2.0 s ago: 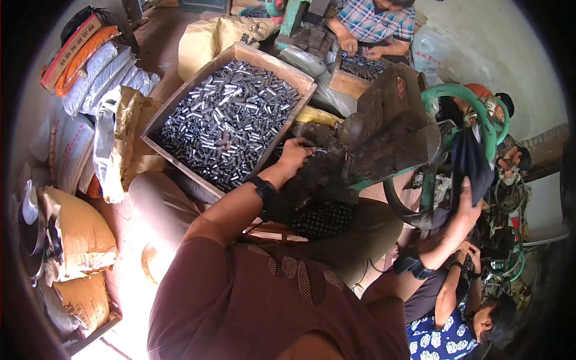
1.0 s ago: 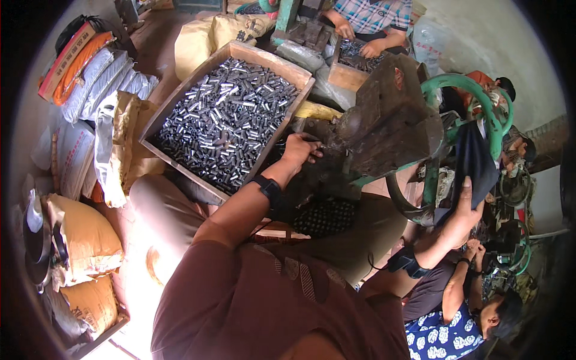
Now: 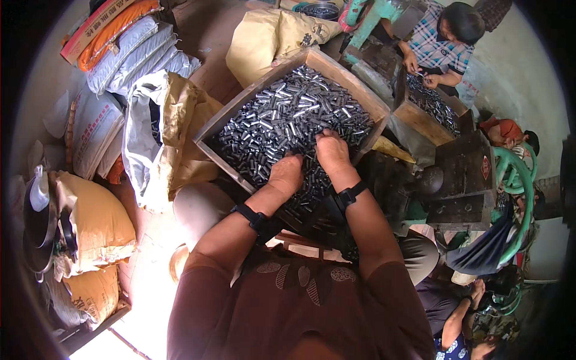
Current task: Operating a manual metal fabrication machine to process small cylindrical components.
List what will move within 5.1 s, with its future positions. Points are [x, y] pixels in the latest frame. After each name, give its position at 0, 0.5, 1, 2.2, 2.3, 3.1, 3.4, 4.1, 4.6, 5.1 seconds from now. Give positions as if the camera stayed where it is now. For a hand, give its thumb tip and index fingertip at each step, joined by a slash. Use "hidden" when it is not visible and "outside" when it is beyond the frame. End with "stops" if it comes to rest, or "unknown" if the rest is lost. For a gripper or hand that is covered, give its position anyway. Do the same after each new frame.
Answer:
dark cloth on a crank handle: [481, 250] [481, 250] [481, 250] [481, 250] [481, 250] [481, 250] [481, 250] [481, 250] [476, 242] [506, 226]
small metal cylinder: hidden [333, 168] [336, 180] hidden hidden hidden hidden hidden hidden hidden
small metal cylinder: hidden hidden hidden hidden hidden [340, 177] [376, 210] [393, 233] [373, 174] [379, 178]
left hand: [299, 174]/[297, 164] [316, 168]/[313, 164] [327, 181]/[327, 176] [285, 154]/[286, 153] [282, 156]/[282, 154] [326, 171]/[325, 168] [370, 209]/[370, 205] [392, 230]/[390, 227] [366, 173]/[365, 172] [378, 177]/[377, 175]
right hand: [317, 145]/[318, 138] [332, 167]/[333, 159] [348, 177]/[345, 176] [306, 150]/[309, 145] [302, 147]/[305, 142] [348, 177]/[345, 173] [384, 212]/[381, 208] [399, 233]/[395, 230] [472, 250]/[483, 254] [502, 233]/[505, 230]

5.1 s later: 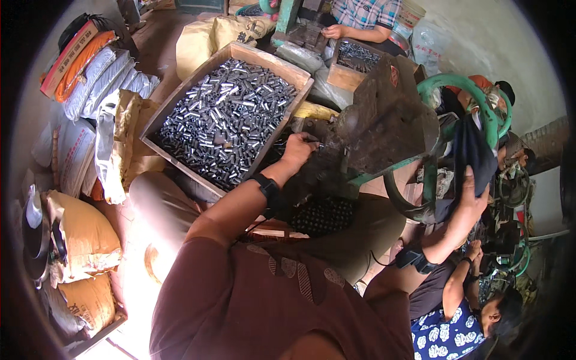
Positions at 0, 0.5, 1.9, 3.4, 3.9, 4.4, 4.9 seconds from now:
dark cloth on a crank handle: [472, 159] [467, 164] [436, 191] stops
small metal cylinder: hidden hidden hidden hidden [250, 140] [252, 143] [257, 152]
left hand: [318, 144]/[317, 143] [305, 142]/[303, 134] [225, 151]/[225, 147] [229, 137]/[227, 129] [234, 136]/[235, 136] [240, 143]/[242, 140] [251, 156]/[250, 151]
right hand: [469, 169]/[476, 168] [461, 176]/[471, 176] [243, 125]/[244, 115] [245, 134]/[242, 130] [254, 139]/[254, 138] [263, 142]/[261, 138] [264, 148]/[262, 143]

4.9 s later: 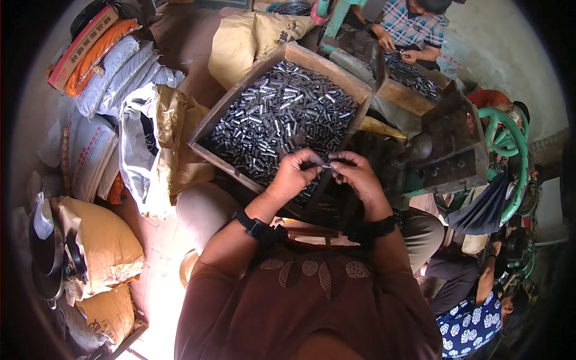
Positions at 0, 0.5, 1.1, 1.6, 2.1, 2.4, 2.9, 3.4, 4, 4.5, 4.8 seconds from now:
dark cloth on a crank handle: [481, 210] [481, 210] [481, 210] [481, 210] [481, 210] [481, 210] [481, 210] [481, 210] [481, 210] [494, 193] [502, 185]
small metal cylinder: [327, 166] [301, 139] hidden hidden hidden hidden hidden hidden hidden hidden hidden
small metal cylinder: hidden hidden hidden hidden hidden [314, 147] [381, 193] [391, 201] [370, 172] [374, 159] [375, 158]
left hand: [321, 170]/[321, 166] [289, 139]/[297, 140] [245, 122]/[255, 123] [274, 143]/[275, 139] [276, 160]/[277, 158] [307, 156]/[304, 155] [375, 193]/[376, 188] [387, 204]/[388, 201] [367, 171]/[364, 168] [369, 157]/[367, 155] [374, 158]/[371, 155]
right hand: [335, 163]/[331, 157] [309, 141]/[303, 130] [308, 158]/[298, 147] [316, 142]/[317, 138] [301, 144]/[302, 142] [320, 151]/[318, 146] [389, 195]/[385, 191] [399, 201]/[394, 199] [479, 240]/[488, 236] [498, 215]/[500, 208] [500, 197]/[501, 192]

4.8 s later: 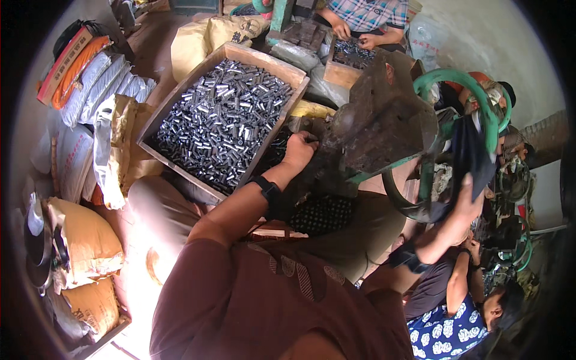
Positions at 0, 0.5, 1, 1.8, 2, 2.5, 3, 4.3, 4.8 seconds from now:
dark cloth on a crank handle: [470, 158] [477, 155] [473, 153] [447, 181] [466, 173] [432, 190] stops
left hand: [318, 144]/[316, 140] [291, 143]/[291, 127] [307, 139]/[307, 136] [318, 141]/[316, 141] [308, 145]/[308, 138] [232, 149]/[237, 143] [228, 152]/[224, 145] [242, 153]/[243, 149] [245, 157]/[247, 153]
right hand: [468, 174]/[474, 169] [478, 166]/[479, 163] [471, 167]/[476, 163] [431, 195]/[444, 195] [464, 185]/[477, 191] [251, 140]/[254, 137] [247, 148]/[250, 140] [266, 150]/[265, 150] [258, 159]/[258, 151]

